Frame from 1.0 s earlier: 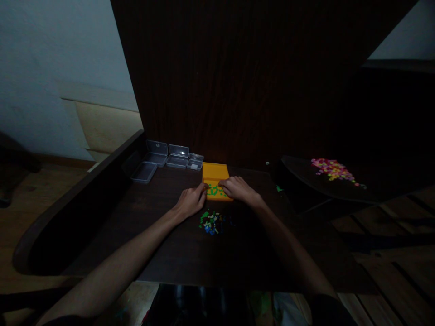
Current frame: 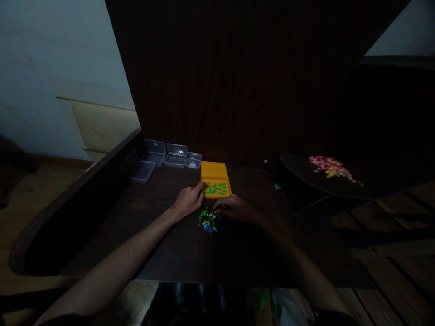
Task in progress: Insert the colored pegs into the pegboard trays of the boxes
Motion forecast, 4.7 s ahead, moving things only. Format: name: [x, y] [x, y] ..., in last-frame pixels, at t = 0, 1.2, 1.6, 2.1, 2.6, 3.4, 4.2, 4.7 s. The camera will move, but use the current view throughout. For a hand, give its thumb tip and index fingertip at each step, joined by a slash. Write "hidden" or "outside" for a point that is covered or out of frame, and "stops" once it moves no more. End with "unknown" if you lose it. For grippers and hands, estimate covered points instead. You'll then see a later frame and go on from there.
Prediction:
small green peg: hidden hidden hidden [217, 212] [217, 212] [217, 191] hidden hidden
left hand: [203, 192]/[206, 187] [205, 201]/[209, 200] [204, 210]/[207, 212] stops
right hand: [217, 210]/[214, 210] [218, 213]/[216, 214] [221, 214]/[220, 215] [218, 213]/[217, 214] [218, 211]/[218, 212] [219, 192]/[216, 193] [223, 200]/[218, 201] [220, 206]/[217, 206]

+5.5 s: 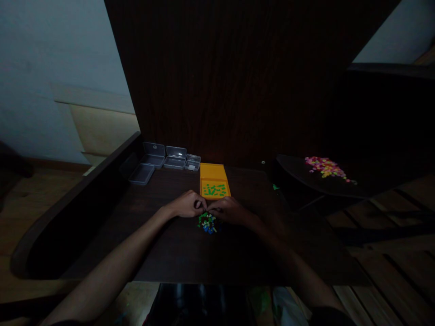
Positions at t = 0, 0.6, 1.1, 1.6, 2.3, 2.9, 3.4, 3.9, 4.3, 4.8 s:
small green peg: [205, 209] [205, 204] [204, 191] [203, 189] [203, 187] [202, 186] [206, 185] [206, 185] [208, 184] hidden
small green peg: hidden hidden [206, 211] [213, 186] [211, 185] hidden hidden hidden hidden hidden
left hand: [202, 211]/[206, 211] [205, 205]/[206, 207] [201, 190]/[201, 189] [204, 189]/[202, 186] [203, 188]/[202, 181] [203, 187]/[201, 178] [200, 189]/[199, 186] [198, 210]/[204, 211] [200, 212]/[204, 211] [199, 209]/[205, 208]
right hand: [211, 213]/[207, 214] [211, 213]/[208, 214] [209, 213]/[207, 213] [215, 186]/[212, 185] [212, 184]/[210, 184] [201, 186]/[201, 187] [207, 183]/[205, 184] [208, 184]/[207, 186] [211, 185]/[207, 184] [211, 206]/[207, 207]

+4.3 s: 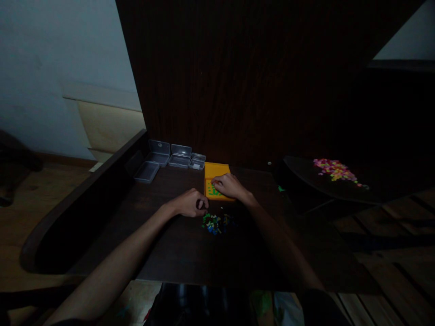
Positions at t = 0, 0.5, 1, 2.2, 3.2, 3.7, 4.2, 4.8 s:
small green peg: hidden hidden [208, 209] [219, 183] hidden hidden hidden hidden
small green peg: hidden hidden hidden hidden hidden hidden [216, 219] [226, 197]
left hand: [204, 212]/[208, 212] [203, 209]/[209, 208] [205, 205]/[208, 207] [207, 194]/[209, 195] [207, 194]/[211, 197] [205, 211]/[208, 212] [208, 216]/[210, 217] [208, 215]/[210, 216]
right hand: [215, 185]/[211, 184] [215, 207]/[211, 207] [211, 213]/[207, 213] [222, 183]/[219, 184] [218, 214]/[215, 213] [217, 222]/[214, 220] [218, 222]/[216, 221] [227, 198]/[226, 198]

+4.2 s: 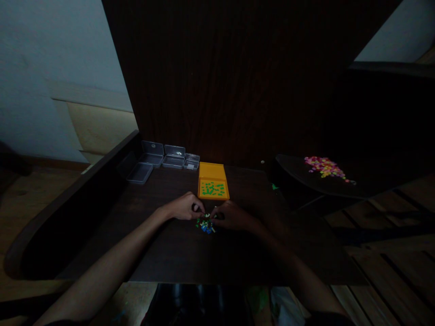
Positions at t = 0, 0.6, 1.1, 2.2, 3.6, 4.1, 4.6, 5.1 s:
small green peg: [210, 218] [220, 196] [219, 187] [219, 187] hidden hidden hidden hidden
small green peg: hidden hidden hidden [203, 214] [207, 196] [214, 193] [222, 190] [220, 191]
left hand: [202, 215]/[204, 216] [203, 214]/[204, 215] [203, 214]/[204, 215] [203, 214]/[204, 214] [207, 198]/[207, 199] [206, 196]/[206, 195] [203, 213]/[204, 212] [202, 213]/[204, 212]
right hand: [212, 222]/[210, 220] [221, 197]/[220, 197] [221, 187]/[219, 187] [220, 186]/[219, 187] [210, 199]/[208, 198] [215, 195]/[213, 195] [224, 190]/[221, 190] [222, 190]/[221, 190]

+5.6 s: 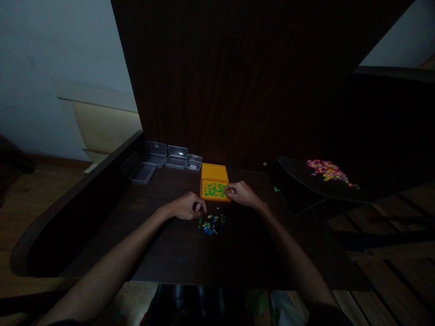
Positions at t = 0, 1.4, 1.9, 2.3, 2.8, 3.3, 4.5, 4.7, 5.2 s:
small green peg: hidden hidden hidden hidden [201, 211] [205, 197] [215, 191] hidden hidden
left hand: [199, 214]/[205, 214] [199, 216]/[204, 215] [199, 215]/[201, 213] [196, 214]/[199, 214] [197, 214]/[199, 214] [203, 199]/[203, 200] [212, 192]/[214, 196] [206, 200]/[209, 202] [199, 226]/[203, 225]
right hand: [228, 194]/[224, 193] [218, 219]/[213, 218] [221, 219]/[215, 219] [219, 224]/[213, 222] [217, 224]/[215, 225] [227, 202]/[225, 203] [231, 195]/[228, 196] [229, 208]/[226, 209] [214, 230]/[210, 227]

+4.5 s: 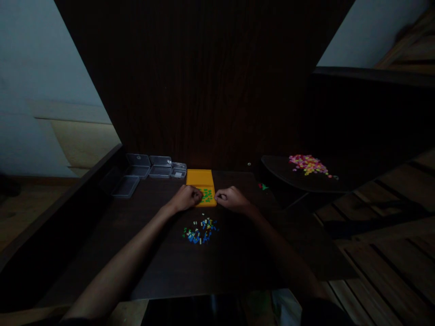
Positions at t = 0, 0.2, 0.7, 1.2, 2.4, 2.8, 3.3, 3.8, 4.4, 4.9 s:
left hand: [198, 198]/[200, 202] [191, 208]/[194, 209] [184, 236]/[189, 233] [181, 236]/[187, 230] [182, 239]/[186, 239] [180, 239]/[185, 236] [180, 240]/[183, 238] [180, 240]/[184, 237] [181, 238]/[186, 236] [181, 239]/[184, 239]
right hand: [217, 199]/[215, 201] [215, 213]/[213, 214] [200, 237]/[197, 234] [197, 240]/[195, 238] [200, 236]/[198, 234] [200, 236]/[199, 235] [200, 238]/[199, 237] [198, 241]/[195, 239] [197, 239]/[196, 239] [197, 236]/[196, 237]

